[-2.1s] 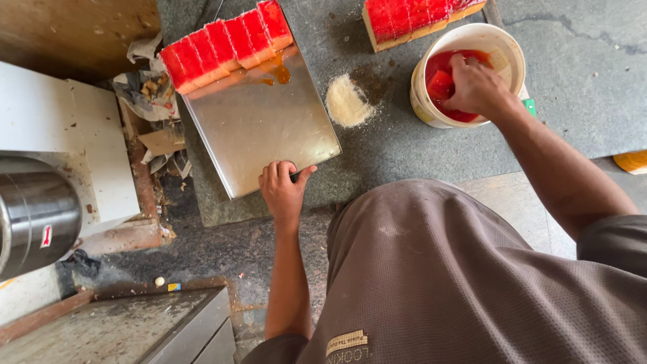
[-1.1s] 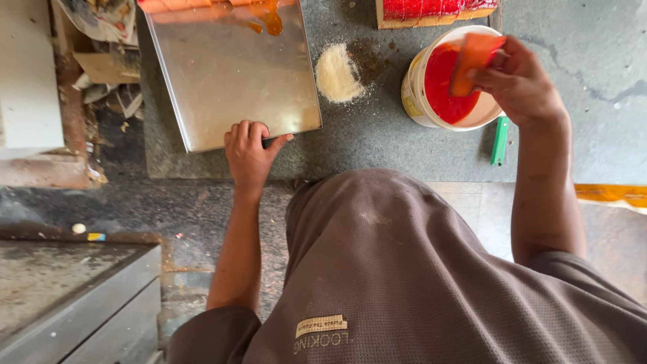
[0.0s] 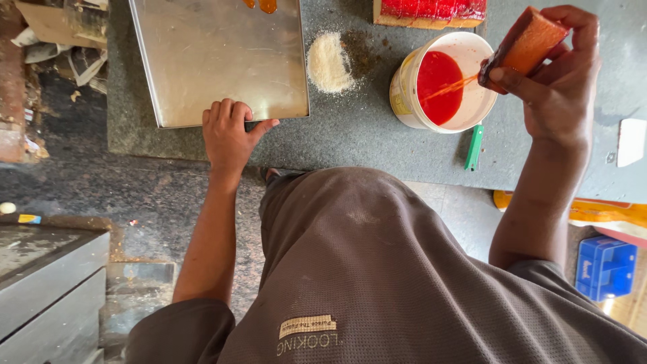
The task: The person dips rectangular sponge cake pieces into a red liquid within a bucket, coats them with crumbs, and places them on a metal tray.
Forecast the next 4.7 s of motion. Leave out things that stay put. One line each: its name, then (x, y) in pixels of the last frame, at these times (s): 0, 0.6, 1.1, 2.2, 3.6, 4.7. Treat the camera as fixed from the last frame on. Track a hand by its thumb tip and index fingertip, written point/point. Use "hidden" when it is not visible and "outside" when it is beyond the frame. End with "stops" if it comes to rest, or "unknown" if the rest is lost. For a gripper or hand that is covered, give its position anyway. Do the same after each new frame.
red-topped sponge cake slice: (522, 51) (401, 61) (347, 65) (350, 61) outside outside
red-topped sponge cake slice: (388, 10) (388, 10) (388, 10) (388, 10) (388, 10) (504, 42)
left hand: (280, 122)/(246, 121) (281, 131)/(247, 128) (287, 127)/(252, 122) (283, 131)/(252, 123) (287, 131)/(253, 123) (287, 110)/(252, 110)
right hand: (498, 78)/(543, 29) (389, 76)/(410, 27) (343, 81)/(361, 39) (364, 72)/(353, 6) outside (498, 61)/(512, 32)

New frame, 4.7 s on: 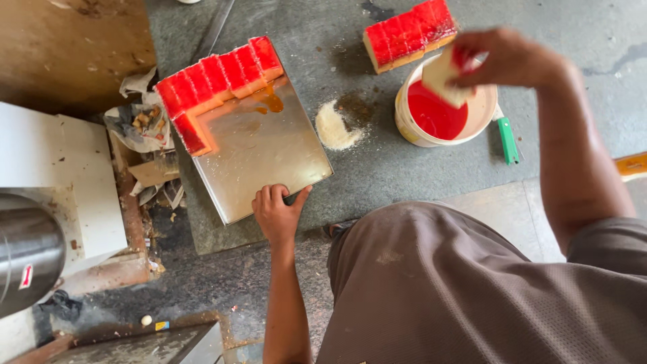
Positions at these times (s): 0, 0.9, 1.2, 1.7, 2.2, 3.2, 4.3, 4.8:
red-topped sponge cake slice: (448, 76) (422, 104) (419, 110) (428, 107) (424, 124) (428, 129) (466, 85) (457, 100)
right hand: (457, 85)/(458, 60) (421, 124)/(428, 90) (417, 129)/(431, 92) (430, 117)/(434, 86) (417, 132)/(427, 105) (424, 142)/(428, 116) (451, 111)/(469, 72) (449, 119)/(452, 82)

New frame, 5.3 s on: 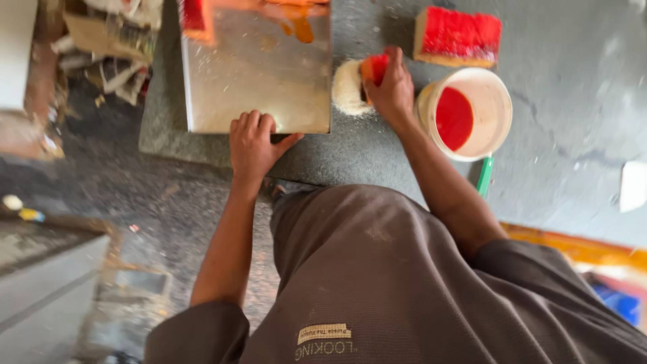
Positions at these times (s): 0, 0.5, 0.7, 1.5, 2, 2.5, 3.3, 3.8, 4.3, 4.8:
red-topped sponge cake slice: (374, 75) (381, 82) (380, 76) (252, 33) (214, 2) stops
red-topped sponge cake slice: (431, 34) (431, 34) (431, 34) (431, 34) (431, 34) (448, 20) (505, 28) (451, 99) (448, 104) (459, 110)
left hand: (302, 134)/(269, 135) (306, 135)/(272, 128) (306, 138)/(273, 125) (305, 162)/(275, 140) (297, 151)/(267, 135) (302, 129)/(270, 122) (300, 118)/(267, 118) (302, 122)/(268, 120) (301, 126)/(267, 121) (306, 131)/(271, 126)
right hand: (370, 78)/(390, 41) (376, 95)/(406, 49) (395, 79)/(405, 29) (276, 64)/outside (266, 39)/outside (425, 15)/outside (515, 38)/(523, 8) (437, 111)/(454, 97) (438, 120)/(468, 85) (453, 119)/(471, 87)

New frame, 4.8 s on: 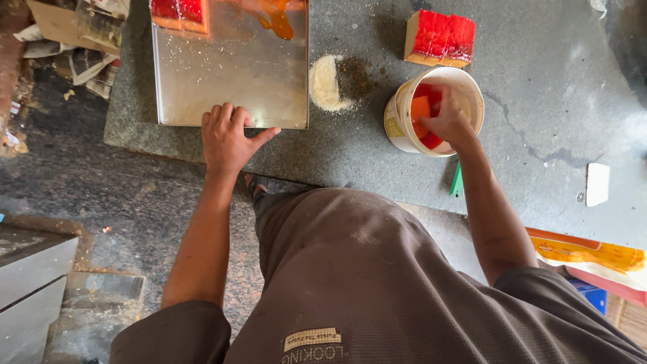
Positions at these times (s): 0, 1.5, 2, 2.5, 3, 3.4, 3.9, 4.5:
red-topped sponge cake slice: (423, 111) (438, 95) (473, 89) (496, 83) (508, 84) (486, 89) (349, 84) (340, 84)
left hand: (280, 131)/(244, 126) (275, 129)/(240, 127) (275, 125)/(239, 122) (274, 125)/(240, 123) (276, 127)/(241, 124) (276, 128)/(240, 127) (274, 133)/(238, 135) (270, 141)/(235, 130)
right hand: (418, 120)/(433, 90) (430, 106)/(442, 83) (474, 89)/(478, 56) (479, 108)/(506, 54) (483, 105)/(520, 62) (485, 95)/(508, 55) (346, 88)/(364, 48) (336, 100)/(357, 49)

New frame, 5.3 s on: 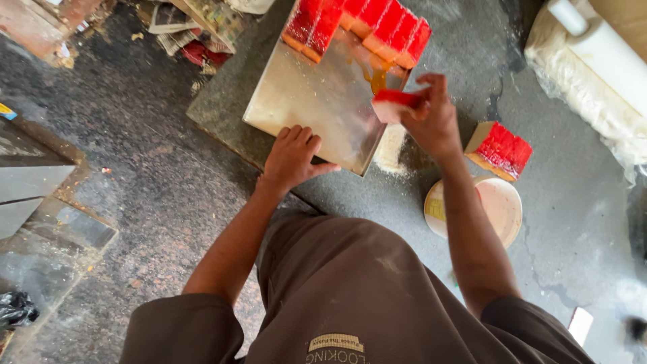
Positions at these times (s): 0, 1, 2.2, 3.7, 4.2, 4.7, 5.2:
red-topped sponge cake slice: (398, 105) (342, 52) (348, 67) (343, 49) (347, 40) stops
red-topped sponge cake slice: (486, 145) (486, 145) (486, 145) (486, 145) (486, 145) (466, 131) (552, 169)
left hand: (336, 168)/(313, 147) (334, 174)/(310, 151) (334, 181)/(311, 156) (333, 181)/(311, 157) (342, 174)/(317, 160) (347, 166)/(323, 153) (343, 156)/(320, 145)
right hand: (403, 112)/(422, 81) (329, 50)/(368, 35) (334, 97)/(375, 43) (324, 66)/(366, 27) (434, 87)/(453, 63) (440, 138)/(461, 123) (525, 180)/(526, 155)

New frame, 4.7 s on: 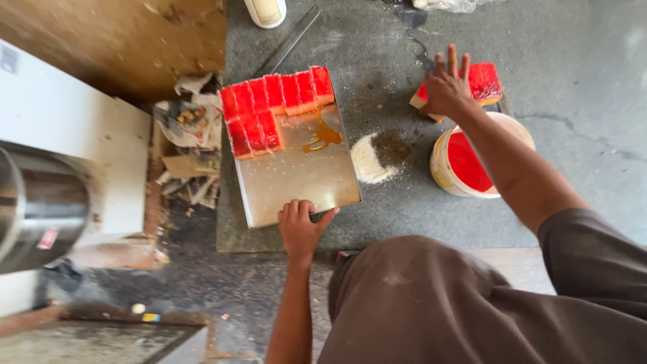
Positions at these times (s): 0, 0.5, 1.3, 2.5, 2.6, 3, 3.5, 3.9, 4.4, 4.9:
red-topped sponge cake slice: (430, 97) (480, 104) (455, 158) (451, 164) (453, 164) (457, 164) (462, 164) (465, 159) (476, 161) (475, 155)
right hand: (419, 115)/(428, 88) (481, 120)/(472, 95) (443, 176)/(462, 142) (444, 179)/(457, 159) (454, 175)/(459, 157) (466, 167)/(465, 164) (468, 179)/(463, 151) (465, 176)/(467, 155) (479, 175)/(481, 151) (474, 148)/(469, 140)

